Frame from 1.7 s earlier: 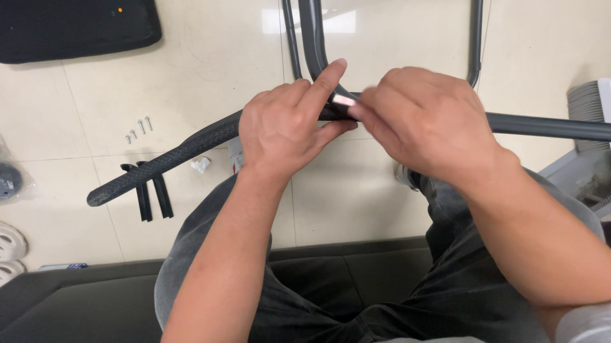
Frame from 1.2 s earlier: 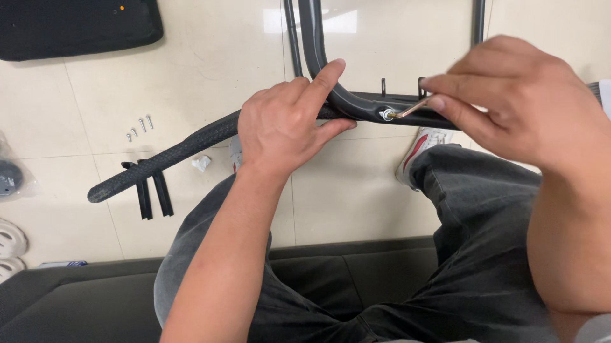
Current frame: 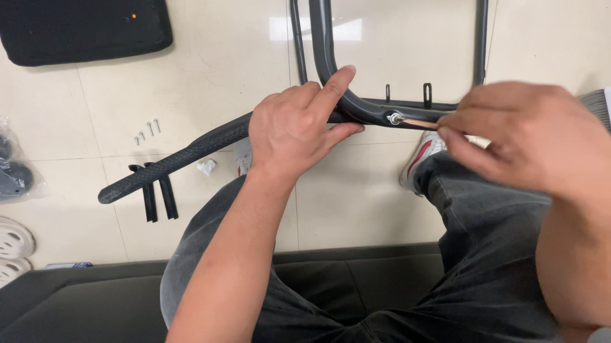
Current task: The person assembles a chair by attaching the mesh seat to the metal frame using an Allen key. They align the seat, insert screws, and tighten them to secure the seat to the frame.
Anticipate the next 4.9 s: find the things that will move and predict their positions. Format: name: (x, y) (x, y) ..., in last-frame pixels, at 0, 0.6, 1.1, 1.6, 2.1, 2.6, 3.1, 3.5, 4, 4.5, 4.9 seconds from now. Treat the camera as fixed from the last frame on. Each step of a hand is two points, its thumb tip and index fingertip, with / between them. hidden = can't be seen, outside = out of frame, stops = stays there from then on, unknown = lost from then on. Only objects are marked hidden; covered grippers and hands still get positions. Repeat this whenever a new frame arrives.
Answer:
black metal chair frame with mesh back: (370, 112) (370, 114) (368, 114) (372, 116) (370, 115) (370, 114) (371, 116) (369, 114) (370, 114) (367, 118) (355, 115)
copper-coloured Allen key: (420, 123) (410, 135) (402, 144) (411, 106) (389, 153) (374, 161) (423, 91) (401, 144) (390, 73) (412, 139) (359, 95)
left hand: (355, 135)/(346, 68) (359, 137)/(349, 70) (354, 134)/(345, 70) (357, 137)/(349, 69) (356, 136)/(347, 71) (358, 138)/(350, 72) (359, 138)/(344, 83) (357, 133)/(345, 86) (362, 134)/(351, 80) (359, 139)/(335, 72) (360, 136)/(338, 71)
right hand: (435, 139)/(441, 128) (381, 83)/(385, 74) (417, 180)/(417, 157) (398, 83)/(406, 75) (393, 184)/(407, 163) (387, 160)/(393, 145) (411, 113)/(412, 85) (401, 189)/(395, 155) (377, 91)/(383, 56) (418, 166)/(435, 157) (376, 116)/(392, 108)

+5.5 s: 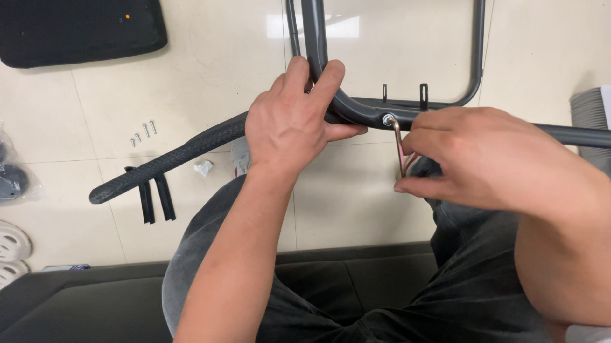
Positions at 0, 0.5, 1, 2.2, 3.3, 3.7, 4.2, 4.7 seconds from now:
black metal chair frame with mesh back: (366, 114) (366, 115) (366, 115) (367, 115) (369, 114) (370, 115) (366, 113) (343, 114)
copper-coloured Allen key: (399, 147) (404, 103) (398, 150) (411, 148) (414, 127) (410, 140) (415, 149) hidden
left hand: (358, 136)/(334, 68) (360, 136)/(336, 68) (359, 135)/(335, 66) (359, 135)/(337, 64) (361, 134)/(338, 63) (362, 134)/(337, 60) (360, 133)/(336, 58) (358, 130)/(339, 49)
right hand: (409, 183)/(413, 156) (397, 96)/(396, 80) (403, 186)/(415, 154) (422, 189)/(415, 157) (428, 135)/(456, 141) (404, 158)/(438, 161) (435, 151)/(426, 133) (358, 112)/(364, 79)

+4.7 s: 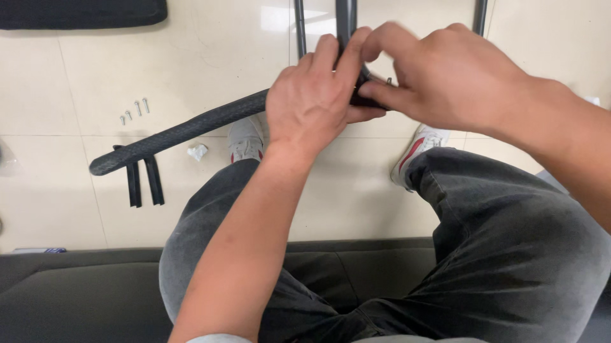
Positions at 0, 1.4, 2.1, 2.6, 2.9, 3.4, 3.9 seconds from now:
black metal chair frame with mesh back: (361, 95) (388, 94) (379, 94) (401, 91) (394, 87) (388, 90) (388, 85)
copper-coloured Allen key: hidden (426, 119) hidden hidden hidden (360, 201) (429, 89)
left hand: (372, 114)/(365, 28) (377, 114)/(361, 31) (370, 116)/(362, 21) (367, 109)/(369, 33) (363, 112)/(363, 28) (367, 109)/(368, 44) (385, 105)/(365, 53)
right hand: (379, 92)/(386, 60) (429, 135)/(420, 99) (367, 181)/(364, 170) (315, 150)/(317, 146) (317, 148)/(318, 145) (365, 206)/(362, 195) (436, 100)/(439, 87)

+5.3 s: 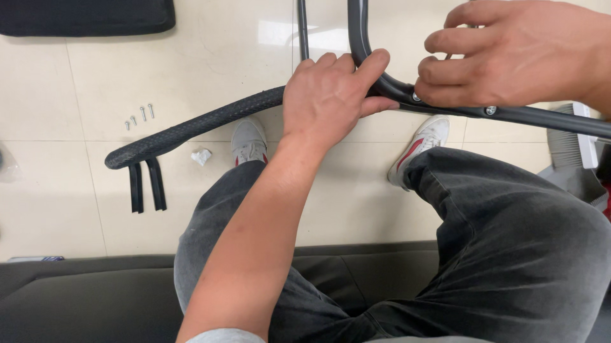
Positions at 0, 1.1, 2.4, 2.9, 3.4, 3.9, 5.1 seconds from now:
black metal chair frame with mesh back: (396, 91) (398, 84) (341, 89) (347, 88) (347, 84) (346, 83) (354, 92)
copper-coloured Allen key: (449, 58) hidden hidden (501, 102) (486, 113) (474, 140) (499, 128)
silver bolt: (491, 111) hidden (462, 107) (475, 114) (475, 108) (474, 105) (477, 113)
left hand: (393, 108)/(374, 62) (398, 103)/(373, 54) (434, 123)/(424, 100) (431, 123)/(415, 103) (433, 117)/(415, 101) (433, 114)/(416, 96) (406, 117)/(384, 107)
right hand: (465, 80)/(431, 77) (423, 87)/(441, 105) (503, 117)/(482, 101) (519, 111)/(488, 99) (475, 118)/(484, 122) (480, 130)/(488, 114) (504, 148)/(506, 124)

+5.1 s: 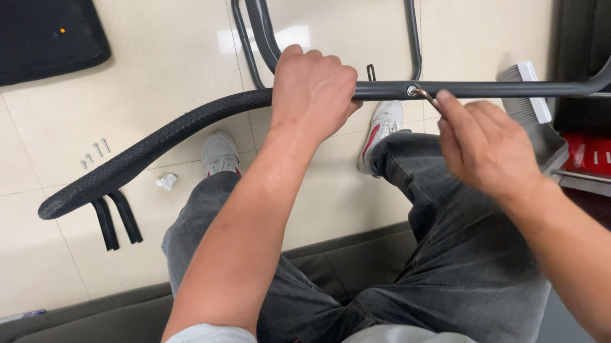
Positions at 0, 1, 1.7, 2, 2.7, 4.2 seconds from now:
copper-coloured Allen key: (432, 101) (439, 101) (388, 65) (437, 71) (420, 97) (425, 79)
right hand: (439, 118)/(435, 96) (443, 111)/(452, 109) (381, 81)/(388, 62) (423, 41)/(425, 42) (418, 99)/(433, 89) (409, 67)/(410, 52)

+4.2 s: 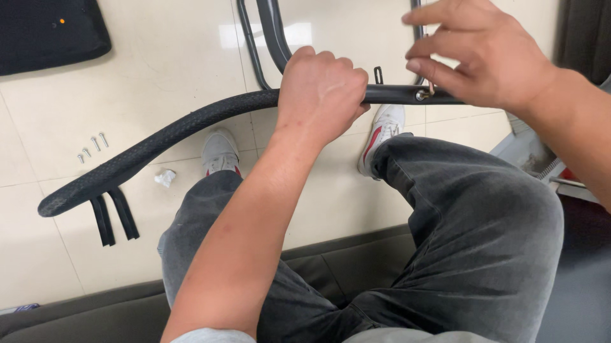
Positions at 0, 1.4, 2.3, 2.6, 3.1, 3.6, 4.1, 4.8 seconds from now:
black metal chair frame with mesh back: (310, 91) (308, 89) (305, 92) (314, 83) (305, 75) (341, 6) outside (397, 123)
copper-coloured Allen key: (431, 81) hidden (466, 43) (405, 86) hidden hidden hidden hidden
left hand: (361, 103)/(343, 100) (359, 103)/(334, 94) (363, 112)/(341, 85) (305, 124)/(282, 130) (268, 166)/(254, 164) (235, 110)/(209, 98) (224, 37)/(186, 64) (344, 140)/(312, 146)
right hand: (413, 69)/(415, 53) (424, 91)/(459, 107) (470, 42)/(472, 55) (367, 108)/(405, 82) (278, 78)/(306, 64) outside outside (465, 202)/(529, 217)

